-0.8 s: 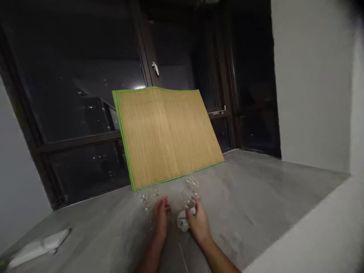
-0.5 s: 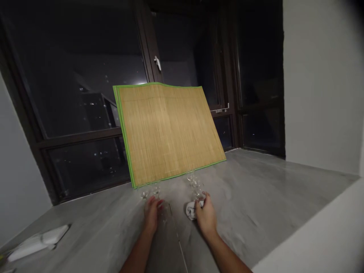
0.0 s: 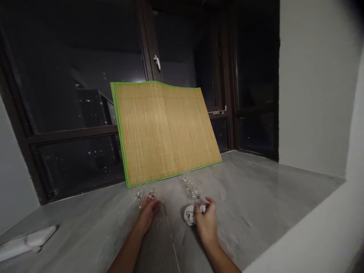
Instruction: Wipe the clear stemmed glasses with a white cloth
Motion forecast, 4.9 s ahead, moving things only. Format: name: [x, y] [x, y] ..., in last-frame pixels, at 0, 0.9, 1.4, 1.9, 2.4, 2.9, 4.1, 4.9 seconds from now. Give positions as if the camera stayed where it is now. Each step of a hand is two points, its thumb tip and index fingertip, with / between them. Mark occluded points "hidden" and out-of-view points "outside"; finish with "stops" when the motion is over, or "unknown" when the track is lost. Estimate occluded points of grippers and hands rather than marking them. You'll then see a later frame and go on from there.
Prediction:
white cloth: [190, 215] [179, 217] [169, 209] [164, 202] [169, 196] [169, 197] [165, 202] [165, 202]
clear stemmed glass: [151, 197] [152, 199] [154, 194] [161, 199] [163, 199] [162, 199] [160, 203] [160, 203]
left hand: [157, 198]/[154, 193] [158, 197]/[155, 195] [158, 198]/[155, 196] [158, 204]/[157, 196] [161, 204]/[164, 197] [155, 207]/[159, 196] [155, 209]/[159, 203] [158, 208]/[160, 203]
right hand: [199, 203]/[206, 196] [187, 208]/[186, 202] [178, 198]/[175, 194] [165, 204]/[166, 190] [175, 197]/[174, 188] [174, 195]/[173, 188] [164, 211]/[169, 187] [166, 203]/[166, 189]

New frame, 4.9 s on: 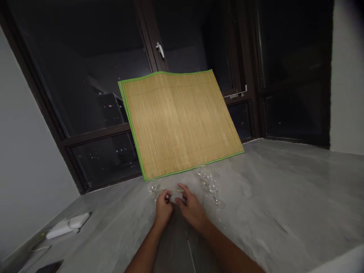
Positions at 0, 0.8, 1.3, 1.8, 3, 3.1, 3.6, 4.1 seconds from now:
white cloth: [177, 197] [182, 190] [180, 201] [184, 198] [181, 200] [181, 200] stops
clear stemmed glass: [173, 198] [172, 194] [180, 194] [186, 189] [186, 182] [187, 179] stops
left hand: [171, 202]/[173, 197] [166, 192]/[165, 191] [177, 192]/[183, 190] [169, 190]/[172, 191] [153, 191]/[152, 190] [154, 190]/[153, 190] [157, 189]/[155, 189] [163, 189]/[158, 187]
right hand: [178, 198]/[177, 184] [189, 189]/[187, 180] [179, 199]/[181, 183] [186, 195]/[192, 180] [179, 208]/[182, 194] [180, 209]/[183, 194] [187, 203]/[185, 192] [187, 203]/[184, 192]

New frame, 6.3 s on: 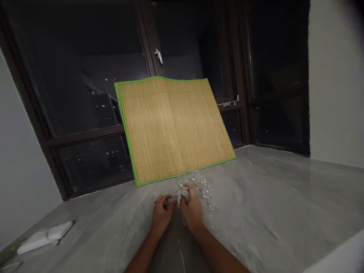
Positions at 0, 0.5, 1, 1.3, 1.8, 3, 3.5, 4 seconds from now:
white cloth: [184, 196] [181, 199] [174, 198] [173, 206] [175, 232] [173, 201] [169, 200] [178, 202]
clear stemmed glass: [170, 200] [169, 200] [167, 200] [167, 203] [165, 205] [166, 200] [163, 198] [175, 194]
left hand: [175, 201]/[173, 196] [171, 197]/[170, 195] [166, 196]/[168, 199] [167, 198]/[168, 203] [167, 202]/[169, 208] [171, 206]/[169, 192] [155, 190]/[159, 188] [171, 196]/[180, 194]
right hand: [186, 198]/[185, 185] [180, 197]/[183, 186] [170, 206]/[175, 187] [174, 199]/[173, 188] [169, 205]/[168, 192] [178, 205]/[177, 186] [176, 208]/[176, 187] [175, 206]/[179, 191]

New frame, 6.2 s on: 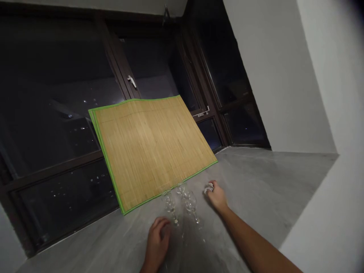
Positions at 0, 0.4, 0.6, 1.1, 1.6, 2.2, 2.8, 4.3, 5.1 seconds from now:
clear stemmed glass: [168, 199] [168, 199] [168, 199] [168, 199] [168, 199] [168, 199] [169, 201] [133, 236] [128, 237]
clear stemmed glass: [171, 209] [172, 210] [169, 211] [155, 216] [151, 219] [130, 224] stops
left hand: [171, 225]/[174, 224] [181, 239]/[182, 223] [179, 236]/[179, 225] [169, 232]/[168, 222] [162, 232]/[162, 229] [153, 231]/[153, 234] [180, 231]/[178, 213] outside/[143, 257] outside/[187, 254]

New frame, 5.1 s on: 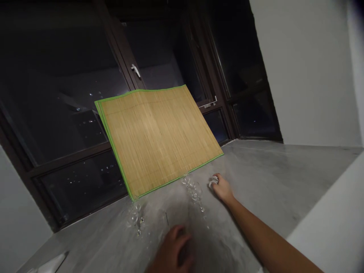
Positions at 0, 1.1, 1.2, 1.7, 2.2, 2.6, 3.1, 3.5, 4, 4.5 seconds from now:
clear stemmed glass: [197, 196] [129, 238] [129, 238] [128, 236] stops
clear stemmed glass: [192, 188] [192, 188] [192, 188] [192, 188] [192, 188] [191, 187] [180, 220] [151, 208] [150, 203] [149, 203]
left hand: [190, 261]/[191, 237] outside/[142, 251] [135, 271]/[142, 250] [132, 270]/[139, 249] unknown

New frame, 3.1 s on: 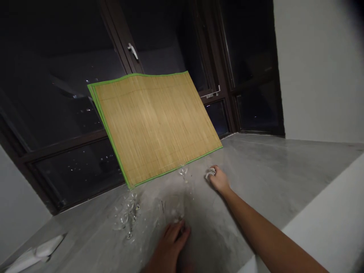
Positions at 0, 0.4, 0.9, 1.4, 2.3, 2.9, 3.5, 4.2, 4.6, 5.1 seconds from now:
clear stemmed glass: [122, 221] [122, 221] [122, 221] [122, 221] [122, 221] [122, 221] [122, 221] [124, 222] [126, 225] [180, 189]
clear stemmed glass: [175, 209] [147, 196] [145, 192] stops
clear stemmed glass: [183, 173] [183, 173] [183, 173] [182, 173] [148, 215] [146, 203] stops
left hand: [187, 266]/[189, 228] [164, 213]/[155, 205] [159, 206]/[154, 200] [194, 193]/[188, 183] [170, 247]/[162, 226] [162, 215]/[154, 206] [102, 247]/[101, 250] [130, 237]/[127, 231] [137, 241]/[135, 240] [176, 199]/[178, 205]

